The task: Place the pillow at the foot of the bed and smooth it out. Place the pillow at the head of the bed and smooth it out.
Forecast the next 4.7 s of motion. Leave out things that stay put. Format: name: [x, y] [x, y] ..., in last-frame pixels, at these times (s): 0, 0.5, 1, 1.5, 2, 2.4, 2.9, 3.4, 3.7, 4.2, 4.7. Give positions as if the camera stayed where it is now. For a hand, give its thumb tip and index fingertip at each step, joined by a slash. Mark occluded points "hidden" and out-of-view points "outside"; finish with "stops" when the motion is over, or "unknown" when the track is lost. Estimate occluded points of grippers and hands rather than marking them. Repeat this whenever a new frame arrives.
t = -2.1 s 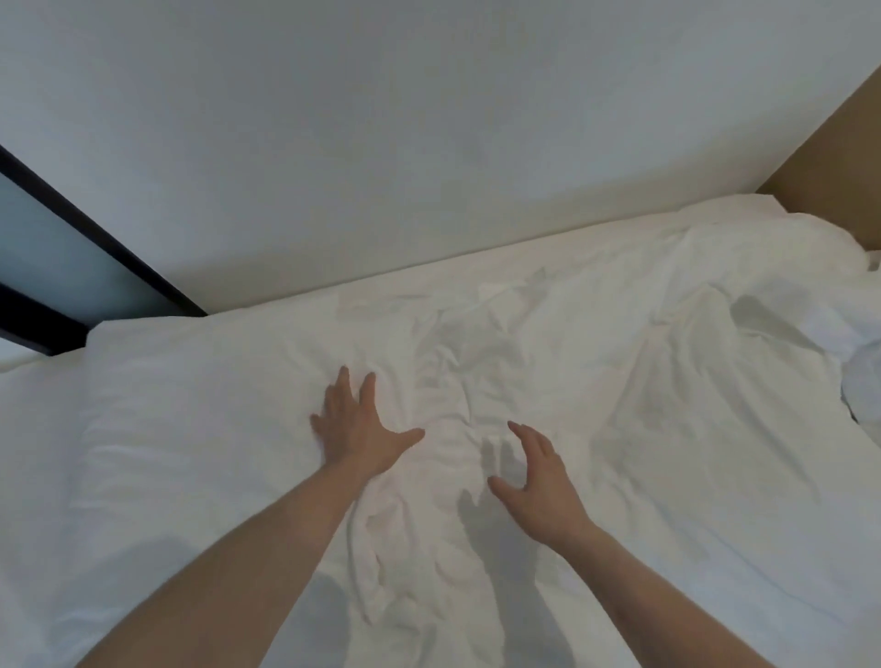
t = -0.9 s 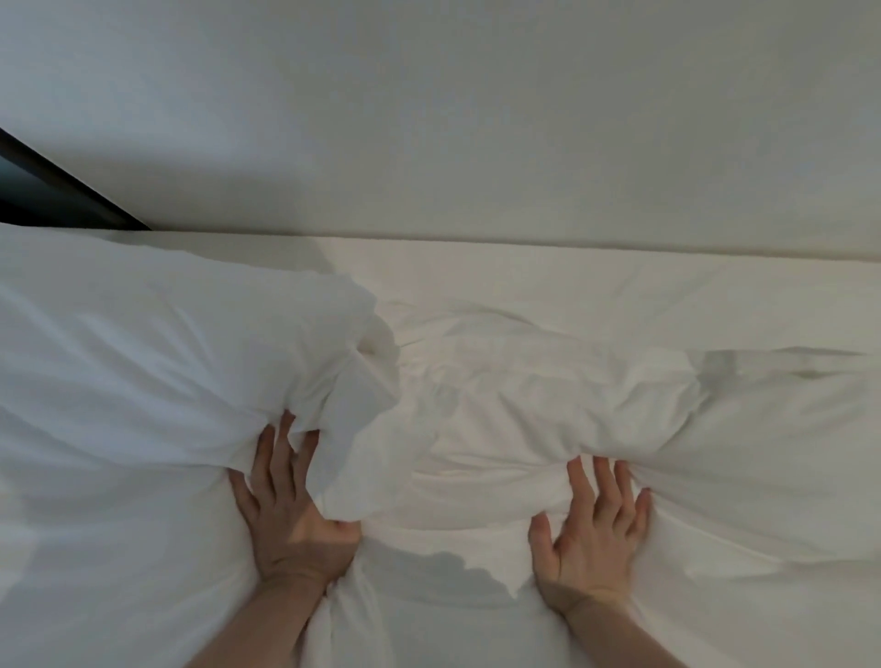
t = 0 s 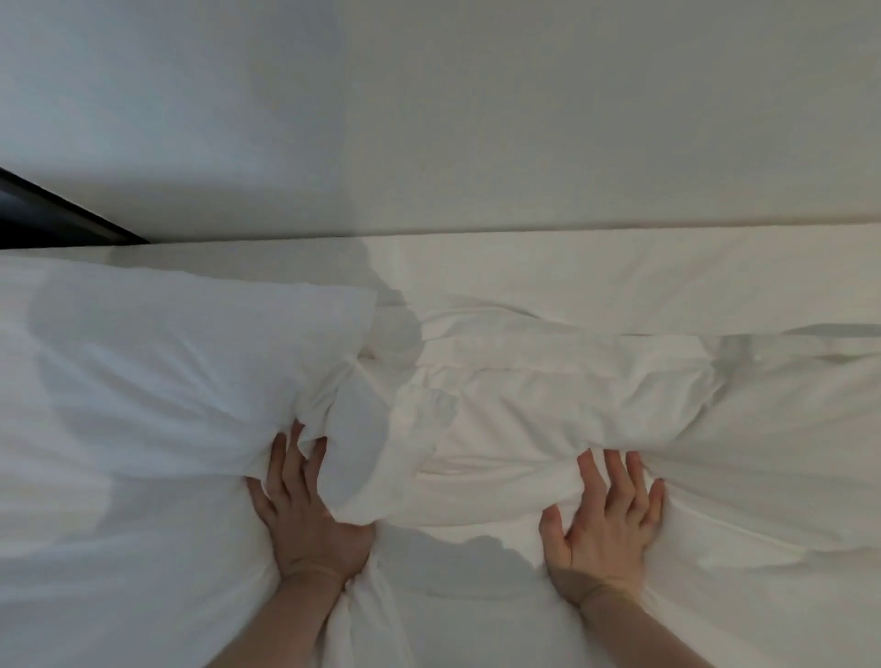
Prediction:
white folded duvet: [461, 496] [461, 496] [461, 496] [461, 496] [461, 496] [461, 496] [461, 496] [461, 496] [461, 496] outside outside
left hand: [370, 504]/[320, 441] [352, 492]/[309, 428] [358, 512]/[314, 440] outside outside outside outside unknown
right hand: [552, 507]/[587, 453] [551, 504]/[584, 447] [574, 567]/[592, 476] outside outside unknown

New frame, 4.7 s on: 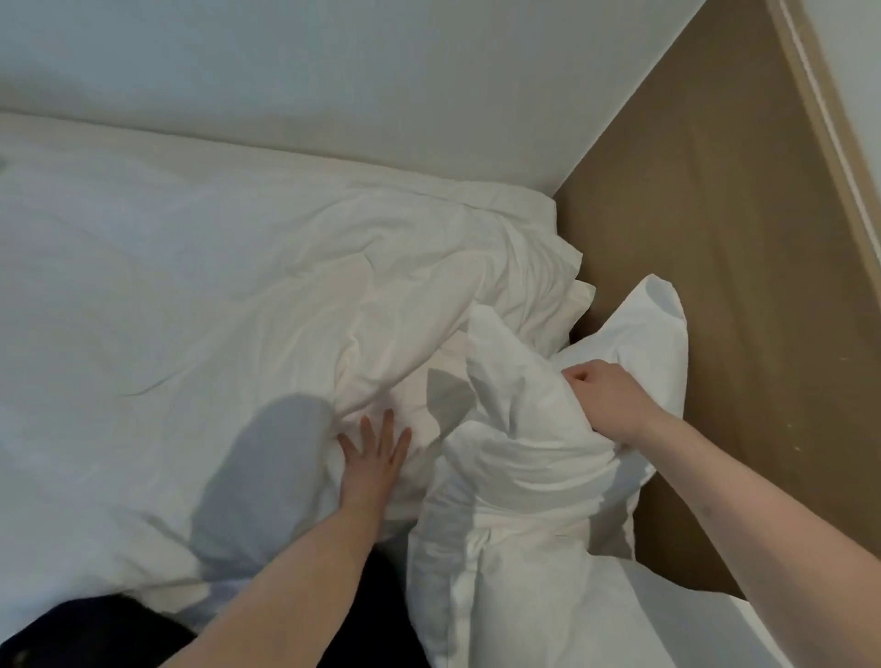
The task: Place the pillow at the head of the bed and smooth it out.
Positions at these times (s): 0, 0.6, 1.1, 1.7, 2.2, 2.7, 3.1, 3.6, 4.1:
white folded duvet: [207, 344] [105, 352] [71, 376] outside outside [210, 305] [252, 353] [288, 379] outside
white pillow: [551, 448] [549, 459] [526, 548] stops
left hand: [381, 458]/[402, 423] [262, 319]/[275, 314] outside unknown
right hand: [560, 381]/[589, 401] [547, 361]/[561, 390] [466, 275]/[386, 349] [446, 162]/[294, 158] [445, 202]/[317, 198] outside [577, 292]/[575, 355] [556, 365]/[517, 385] [121, 108]/[190, 66]

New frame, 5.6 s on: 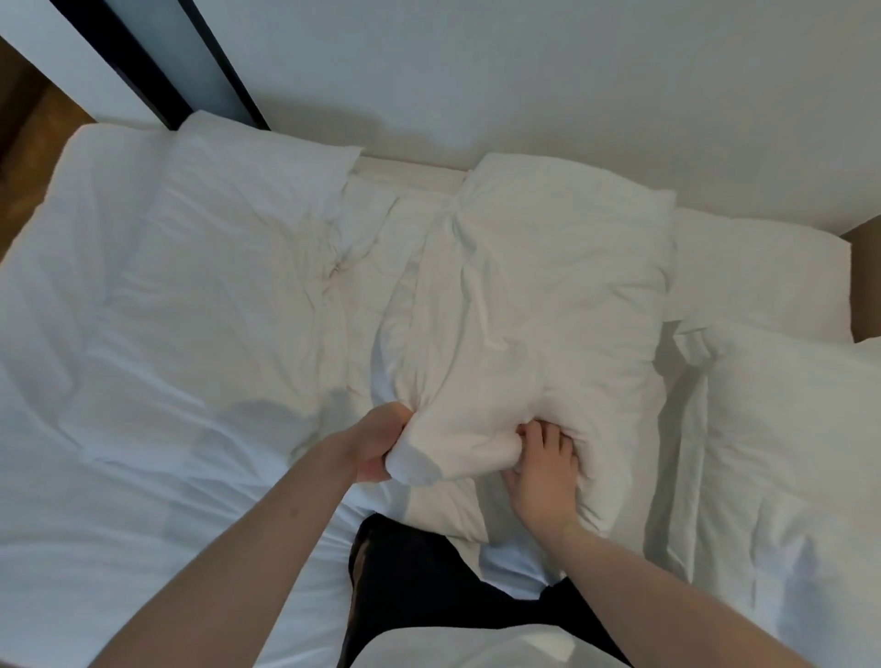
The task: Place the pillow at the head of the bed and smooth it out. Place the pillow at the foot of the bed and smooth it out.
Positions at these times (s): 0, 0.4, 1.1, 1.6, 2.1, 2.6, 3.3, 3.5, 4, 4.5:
white folded duvet: [406, 331] [407, 345] [403, 348] [368, 343] [333, 329] [334, 328] [356, 317] [345, 313] [375, 331] [375, 331]
left hand: [414, 443]/[436, 446] [399, 502]/[394, 503] [463, 487]/[455, 434] [283, 433]/[305, 483] [184, 436]/[165, 438] [254, 474]/[231, 508] [290, 329]/[294, 317] [280, 328]/[289, 325] [283, 338]/[283, 313] [388, 363]/[386, 337]
right hand: [502, 470]/[518, 440] [557, 560]/[555, 547] [530, 532]/[528, 489] [421, 428]/[423, 403] [331, 401]/[339, 384] [340, 387]/[350, 373] [287, 223]/[337, 250] [260, 220]/[281, 224] [327, 239]/[359, 233] [434, 347]/[457, 313]

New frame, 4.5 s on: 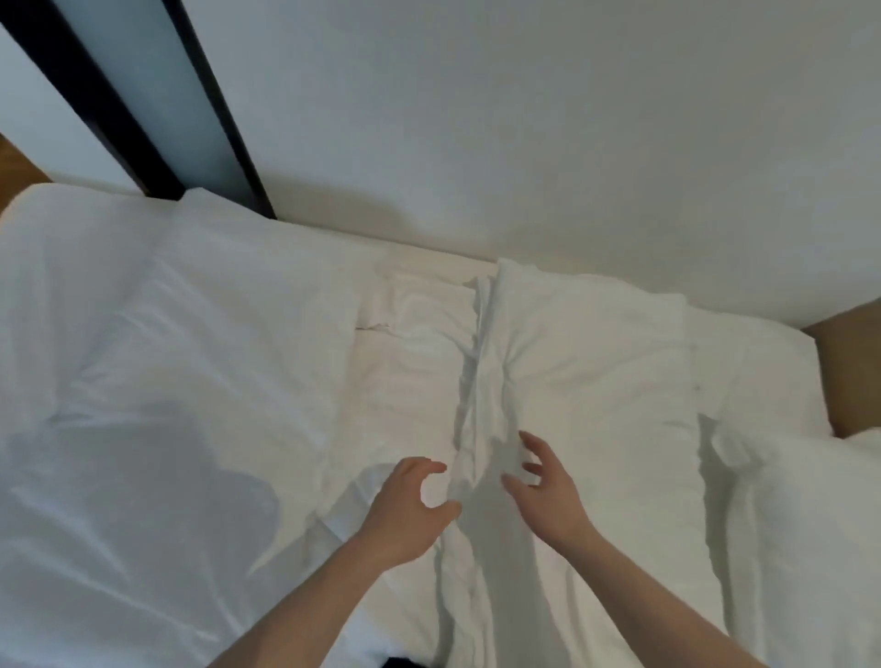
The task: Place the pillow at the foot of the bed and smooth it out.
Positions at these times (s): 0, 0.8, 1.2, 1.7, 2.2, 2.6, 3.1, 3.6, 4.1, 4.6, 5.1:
white folded duvet: [399, 441] [387, 444] [385, 447] [375, 447] [369, 439] [371, 412] [386, 417] stops
left hand: [460, 501]/[445, 463] outside/[434, 649] [589, 663]/[525, 636] outside [534, 452]/[493, 430] [524, 392]/[506, 399] [537, 358]/[523, 321] [521, 353]/[513, 316] stops
right hand: [505, 476]/[521, 434] outside/[619, 603] [696, 658]/[669, 577] outside/[662, 600] [638, 528]/[641, 468] [585, 511]/[590, 451] [587, 406]/[630, 372] [546, 406]/[572, 380] stops

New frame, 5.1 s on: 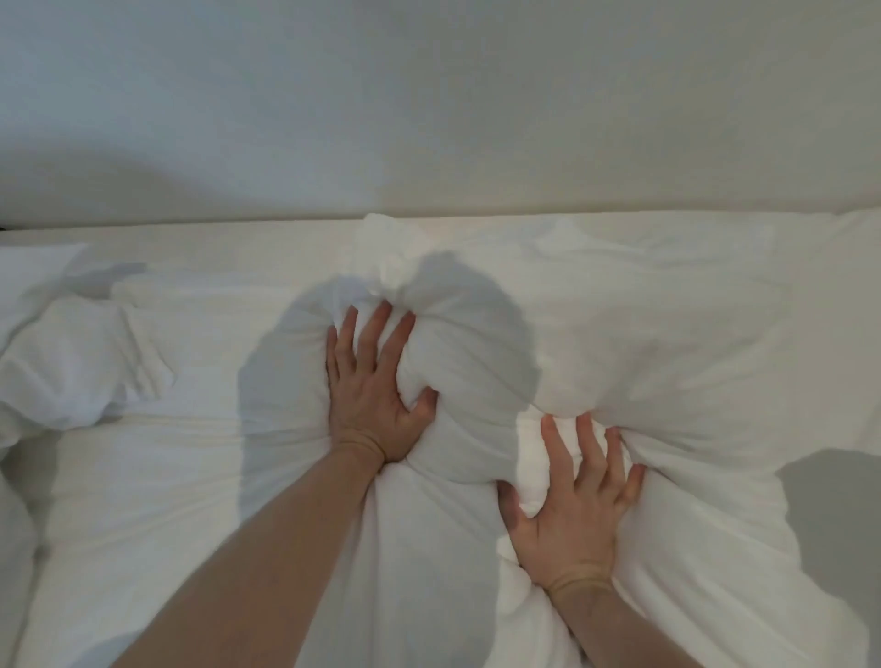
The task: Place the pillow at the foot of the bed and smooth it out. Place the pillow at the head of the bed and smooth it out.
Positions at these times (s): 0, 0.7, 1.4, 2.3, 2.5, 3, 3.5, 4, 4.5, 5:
white folded duvet: [324, 455] [324, 455] [324, 455] [324, 455] [324, 455] [241, 537] [223, 571] [198, 549] [110, 520] [181, 488]
left hand: [433, 383]/[406, 315] [412, 637]/[383, 512] outside unknown
right hand: [504, 479]/[550, 420] [503, 660]/[546, 561] outside outside outside outside unknown

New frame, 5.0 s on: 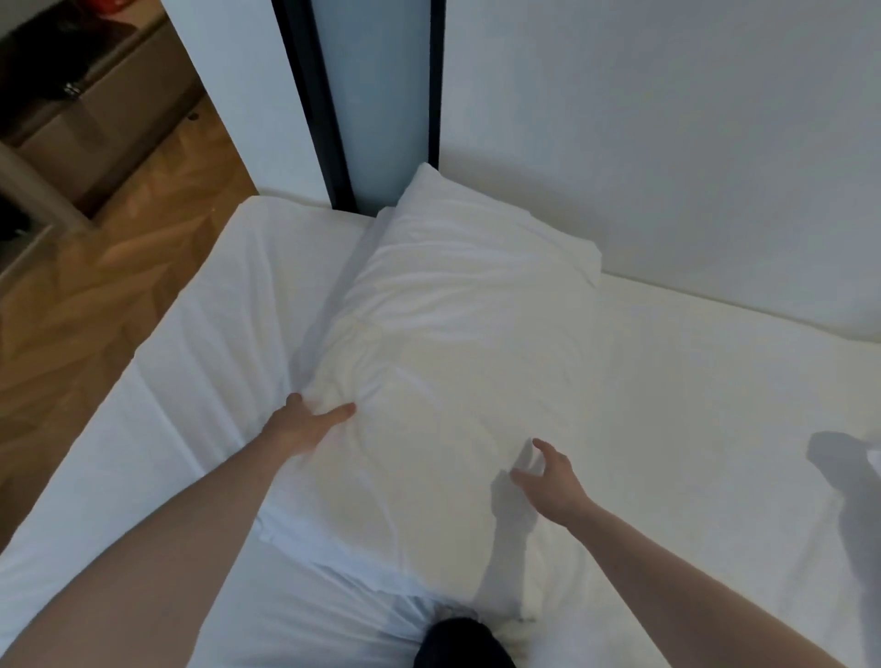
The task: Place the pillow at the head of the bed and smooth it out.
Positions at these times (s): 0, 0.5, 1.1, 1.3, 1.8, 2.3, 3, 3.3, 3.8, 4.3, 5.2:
white folded duvet: [447, 393] [418, 404] [454, 384] [454, 384] [454, 384] [454, 384] [454, 384] [454, 384] [429, 396] [425, 396] [672, 468]
left hand: [358, 404]/[305, 402] [292, 410]/[274, 430] [430, 299]/[422, 252] [433, 298]/[416, 251] [434, 315]/[423, 280] [438, 310]/[424, 273] [329, 420]/[296, 392] [327, 410]/[299, 390] [339, 386]/[313, 391] [362, 394]/[328, 386] [718, 511]/[641, 467]
right hand: [511, 473]/[535, 444] [474, 450]/[497, 402] [467, 300]/[505, 269] [490, 308]/[537, 287] [482, 333]/[521, 316] [480, 326]/[520, 304] [427, 438]/[461, 394] [416, 437]/[444, 397] [485, 418]/[513, 392] [537, 403]/[551, 409] outside

